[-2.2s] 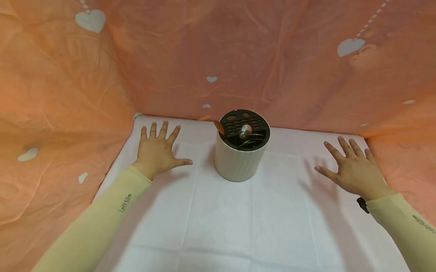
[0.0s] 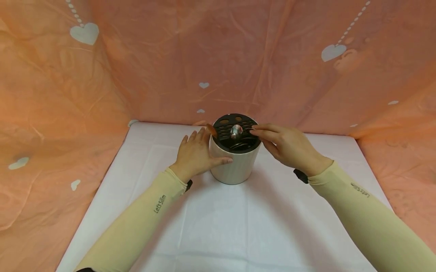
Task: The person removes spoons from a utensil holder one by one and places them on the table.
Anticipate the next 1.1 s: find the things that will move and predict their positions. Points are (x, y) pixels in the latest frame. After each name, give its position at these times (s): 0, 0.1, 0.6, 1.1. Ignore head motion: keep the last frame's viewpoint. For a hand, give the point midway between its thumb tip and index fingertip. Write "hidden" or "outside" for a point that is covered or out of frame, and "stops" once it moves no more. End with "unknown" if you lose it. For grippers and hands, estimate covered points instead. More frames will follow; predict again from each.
steel spoon with black handle: (251, 134) (252, 133) (258, 129) (262, 129)
right hand: (254, 137) (256, 135) (261, 131) (271, 117)

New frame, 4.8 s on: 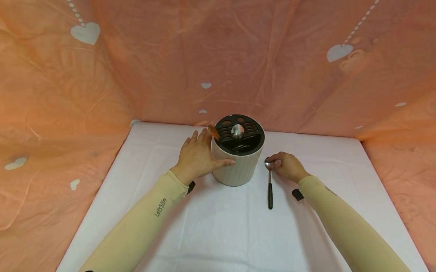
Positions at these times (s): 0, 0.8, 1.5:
right hand: (268, 163) (273, 163) (288, 153)

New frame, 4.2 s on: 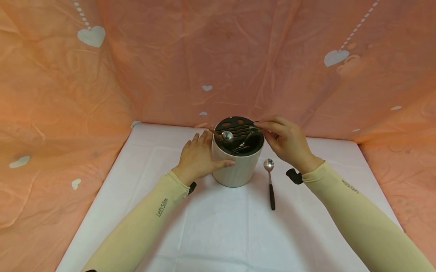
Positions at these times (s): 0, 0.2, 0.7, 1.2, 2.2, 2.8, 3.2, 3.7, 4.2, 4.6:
steel spoon with white handle: (249, 135) (251, 135) (257, 130) (272, 122) (298, 162) (294, 179) (288, 180) (285, 181) stops
right hand: (257, 128) (261, 125) (270, 115) (295, 101) (306, 141) (294, 157) (284, 161) (280, 162) stops

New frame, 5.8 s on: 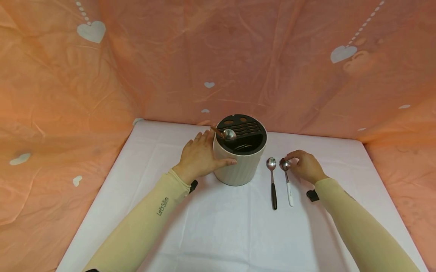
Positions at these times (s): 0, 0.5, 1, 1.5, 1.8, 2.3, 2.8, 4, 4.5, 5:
gold spoon with dark green handle: hidden hidden hidden hidden hidden hidden (246, 149) (258, 137) stops
right hand: (286, 162) (292, 157) (293, 154) (286, 150) (278, 148) (258, 151) (249, 154) (258, 139) stops

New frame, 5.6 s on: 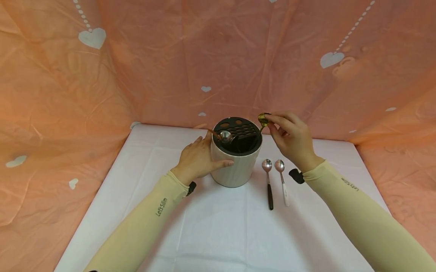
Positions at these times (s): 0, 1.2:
gold spoon with dark green handle: (261, 128) (295, 130)
right hand: (265, 121) (305, 111)

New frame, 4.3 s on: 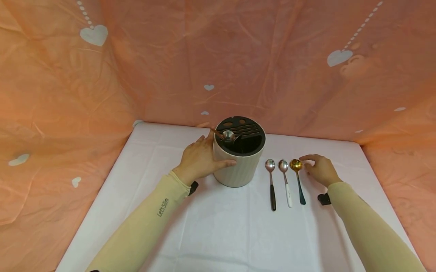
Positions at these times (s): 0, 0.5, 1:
right hand: (301, 162) (304, 154) (284, 140)

